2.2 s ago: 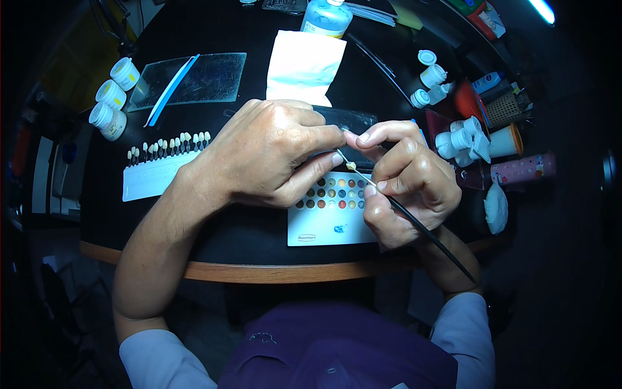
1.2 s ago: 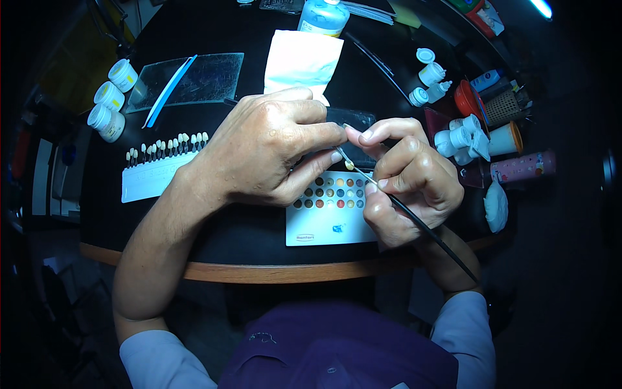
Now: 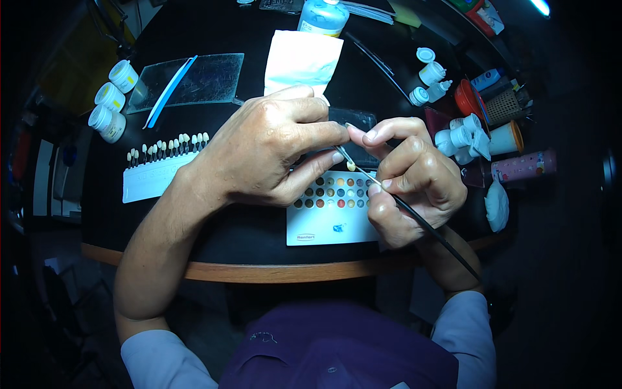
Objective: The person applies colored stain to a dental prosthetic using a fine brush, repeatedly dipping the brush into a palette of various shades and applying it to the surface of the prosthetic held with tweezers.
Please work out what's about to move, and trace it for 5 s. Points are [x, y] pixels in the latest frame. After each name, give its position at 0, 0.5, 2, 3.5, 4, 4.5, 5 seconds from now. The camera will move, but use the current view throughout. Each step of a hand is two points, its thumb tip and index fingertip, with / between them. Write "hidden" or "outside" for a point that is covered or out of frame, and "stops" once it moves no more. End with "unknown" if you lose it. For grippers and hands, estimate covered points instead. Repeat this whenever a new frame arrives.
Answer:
left hand: [319, 151]/[339, 133] [320, 151]/[339, 134] [327, 160]/[350, 139] [323, 158]/[335, 141] [323, 159]/[325, 148] [322, 159]/[327, 146] [322, 158]/[330, 144]
right hand: [378, 179]/[396, 187] [381, 182]/[397, 188] [377, 191]/[397, 190] [375, 177]/[390, 185] [366, 188]/[385, 190] stops

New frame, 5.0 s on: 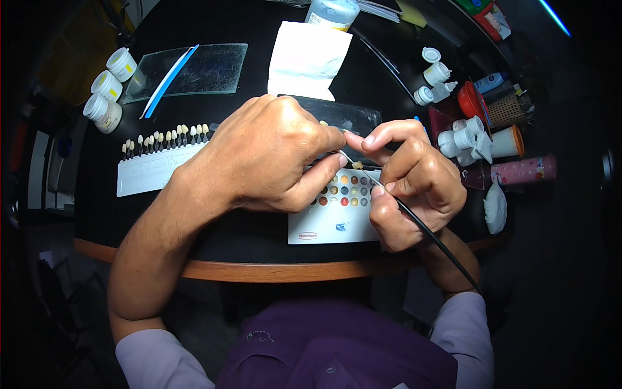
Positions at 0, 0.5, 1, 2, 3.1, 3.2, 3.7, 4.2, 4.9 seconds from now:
left hand: [327, 155]/[335, 140] [329, 155]/[336, 140] [330, 153]/[342, 137] [327, 150]/[354, 132] [331, 150]/[354, 132] [330, 150]/[353, 132] [326, 152]/[347, 135] [327, 154]/[342, 135] [328, 155]/[340, 136]
right hand: [373, 184]/[394, 188] [373, 183]/[395, 189] [377, 182]/[398, 187] [383, 184]/[406, 190] [387, 184]/[410, 190] [388, 184]/[411, 190] [388, 183]/[406, 190] [384, 183]/[401, 192] [382, 184]/[398, 192]

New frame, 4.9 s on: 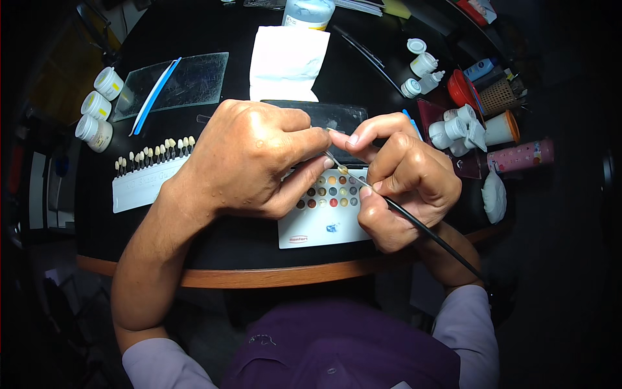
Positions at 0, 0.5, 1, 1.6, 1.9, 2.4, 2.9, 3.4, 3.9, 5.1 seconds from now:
fine black brush: [416, 223] [419, 224] [422, 225] [424, 224] [425, 223] [425, 222] [428, 221] [429, 218] [426, 179] [397, 143]
metal tweezers: [331, 157] [334, 155] [336, 152] [336, 153] [336, 154] [336, 155] [336, 155] [336, 155] [305, 123] [254, 72]
ivory dental crown: [343, 169] [347, 166] [349, 165] [350, 167] [350, 170] [351, 172] [350, 173] [352, 173] [320, 132] [271, 79]
left hand: [313, 157]/[323, 137] [313, 156]/[329, 139] [316, 155]/[340, 134] [316, 154]/[340, 134] [315, 156]/[340, 134] [322, 159]/[333, 143] [322, 160]/[330, 145] [325, 159]/[330, 145] [299, 127]/[299, 115] [254, 78]/[258, 72]
right hand: [369, 183]/[385, 190] [369, 189]/[393, 194] [371, 186]/[395, 192] [373, 189]/[398, 192] [375, 189]/[398, 192] [373, 189]/[396, 190] [377, 189]/[398, 192] [377, 186]/[397, 189] [380, 147]/[397, 154] [356, 113]/[358, 108]

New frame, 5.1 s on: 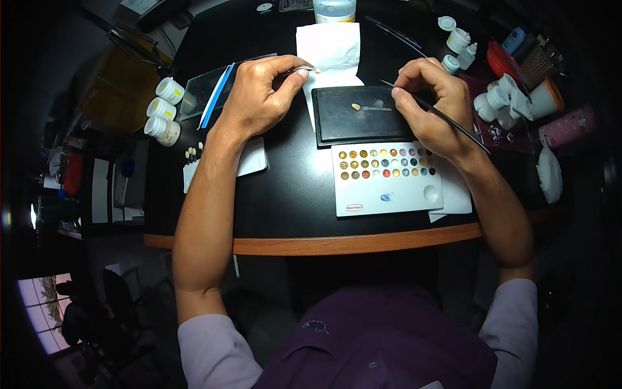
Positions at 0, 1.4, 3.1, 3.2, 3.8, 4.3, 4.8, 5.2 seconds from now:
fine black brush: [439, 115] [465, 141] [471, 151] [470, 151] [473, 149] [471, 158] stops
metal tweezers: [302, 67] [351, 113] [346, 82] [346, 82] [353, 93] stops
ivory dental crown: [318, 71] [359, 103] [364, 82] [364, 83] [369, 98] stops
left hand: [302, 72]/[306, 67] [356, 110]/[384, 124] [347, 87]/[339, 95] [349, 87]/[341, 95] [349, 95]/[342, 94] [347, 95]/[342, 93] stops
right hand: [397, 91]/[398, 86] [432, 130]/[434, 120] [434, 157]/[434, 154] [434, 157]/[433, 154] [437, 156]/[436, 153] [437, 168]/[436, 163] [433, 163]/[432, 157] [428, 164]/[428, 159]

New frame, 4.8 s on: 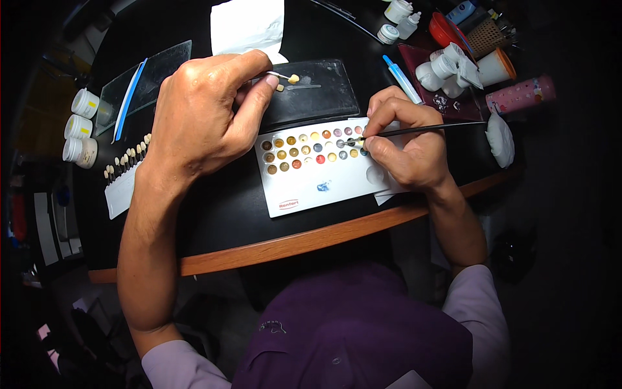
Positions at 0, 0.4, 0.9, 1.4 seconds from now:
metal tweezers: [275, 74] [271, 74] [255, 63] [256, 64]
ivory dental crown: [294, 79] [290, 78] [273, 62] [274, 65]
left hand: [266, 77]/[263, 75] [261, 76]/[258, 74] [249, 63]/[242, 63] [252, 69]/[245, 68]

